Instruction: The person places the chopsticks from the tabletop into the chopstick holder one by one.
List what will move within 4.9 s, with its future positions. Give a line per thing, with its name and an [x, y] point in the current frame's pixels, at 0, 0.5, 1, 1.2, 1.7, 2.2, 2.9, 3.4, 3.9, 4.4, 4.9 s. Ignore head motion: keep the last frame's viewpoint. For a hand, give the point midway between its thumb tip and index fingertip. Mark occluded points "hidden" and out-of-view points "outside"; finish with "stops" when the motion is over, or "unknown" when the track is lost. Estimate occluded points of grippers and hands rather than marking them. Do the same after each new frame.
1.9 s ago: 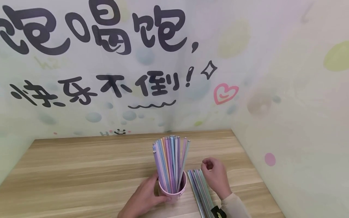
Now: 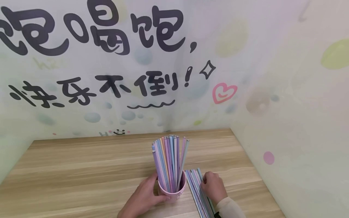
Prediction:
light blue chopstick: [205, 194] [212, 183] [209, 149] [202, 142] [185, 156] [182, 162] stops
right hand: [203, 183] [207, 169] [213, 133] [206, 129] [187, 146] [183, 155] [198, 168] [202, 180] [200, 182] stops

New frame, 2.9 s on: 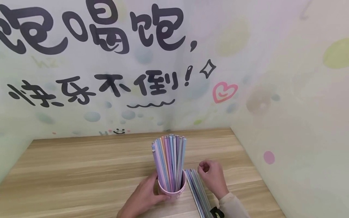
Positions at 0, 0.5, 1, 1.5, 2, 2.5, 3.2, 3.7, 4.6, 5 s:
pale green chopstick: hidden hidden hidden hidden [205, 195] [215, 178] [203, 137] [183, 160] [181, 163] [181, 163]
right hand: [198, 167] [202, 179] [200, 181] [200, 182] [201, 183] [212, 156] [205, 127] [185, 149] [194, 165] [195, 177]

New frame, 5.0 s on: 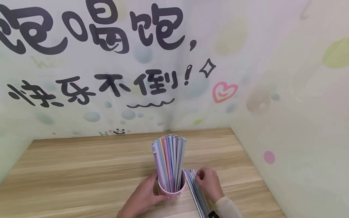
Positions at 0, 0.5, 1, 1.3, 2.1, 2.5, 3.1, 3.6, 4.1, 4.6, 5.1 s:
pink chopstick: hidden [203, 194] [211, 189] [212, 168] [190, 148] [184, 162] stops
sky blue chopstick: hidden hidden hidden hidden hidden hidden hidden hidden [201, 191] [207, 193] [215, 181]
right hand: [196, 176] [198, 180] [205, 174] [209, 152] [194, 133] [185, 152] [194, 165] [195, 176] [197, 180] [203, 183] [208, 160]

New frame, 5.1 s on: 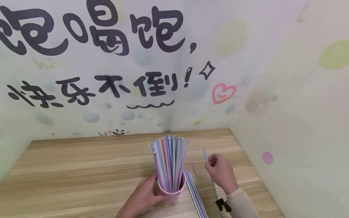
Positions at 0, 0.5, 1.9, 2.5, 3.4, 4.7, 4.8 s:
sky blue chopstick: [213, 183] [200, 154] [183, 163] [183, 163] [183, 163] hidden hidden
mint green chopstick: hidden hidden hidden [199, 196] [208, 198] [186, 153] [183, 155]
right hand: [207, 162] [202, 133] [190, 164] [193, 181] [203, 185] [190, 136] [187, 142]

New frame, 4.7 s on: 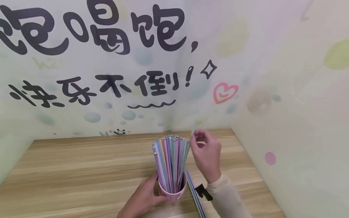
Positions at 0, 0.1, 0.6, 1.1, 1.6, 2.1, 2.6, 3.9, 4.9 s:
mint green chopstick: [187, 153] [185, 155] [183, 164] [183, 164] [183, 164] [183, 164] [183, 164] [183, 164] hidden
purple chopstick: hidden hidden hidden hidden [197, 194] [199, 195] [204, 195] [204, 142] [184, 164]
right hand: [191, 136] [188, 142] [184, 156] [190, 163] [191, 178] [194, 183] [201, 184] [207, 132] [188, 157]

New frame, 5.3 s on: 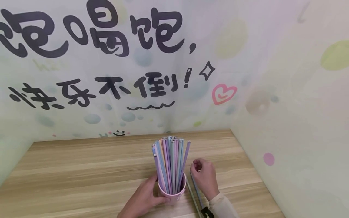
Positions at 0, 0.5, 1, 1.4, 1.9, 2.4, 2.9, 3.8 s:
periwinkle blue chopstick: [198, 195] [198, 195] [199, 196] [203, 196] [208, 192] [206, 174] [192, 152] [183, 166]
right hand: [192, 165] [192, 174] [194, 182] [199, 183] [204, 177] [207, 148] [196, 133] [182, 158]

